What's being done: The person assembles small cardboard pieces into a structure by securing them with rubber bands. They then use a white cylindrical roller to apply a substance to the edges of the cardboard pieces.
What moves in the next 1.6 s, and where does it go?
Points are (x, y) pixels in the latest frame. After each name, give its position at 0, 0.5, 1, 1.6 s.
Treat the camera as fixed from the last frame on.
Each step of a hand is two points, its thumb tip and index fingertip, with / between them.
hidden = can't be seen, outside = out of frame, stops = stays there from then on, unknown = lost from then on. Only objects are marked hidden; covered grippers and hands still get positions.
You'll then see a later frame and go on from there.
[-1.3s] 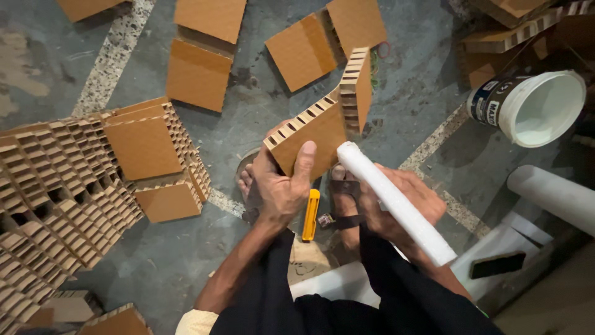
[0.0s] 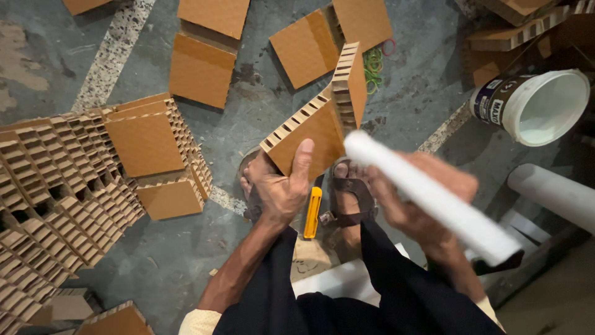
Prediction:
folded honeycomb cardboard piece: (318, 119) (293, 93) (15, 48) (15, 48)
white cylindrical roller: (430, 196) (406, 185) (425, 170) (517, 138)
left hand: (308, 146)/(301, 136) (266, 120)/(255, 109) (87, 88)/(78, 76) (180, 175)/(147, 146)
right hand: (368, 164)/(379, 160) (366, 177)/(374, 168) (386, 158)/(399, 151) (502, 150)/(520, 145)

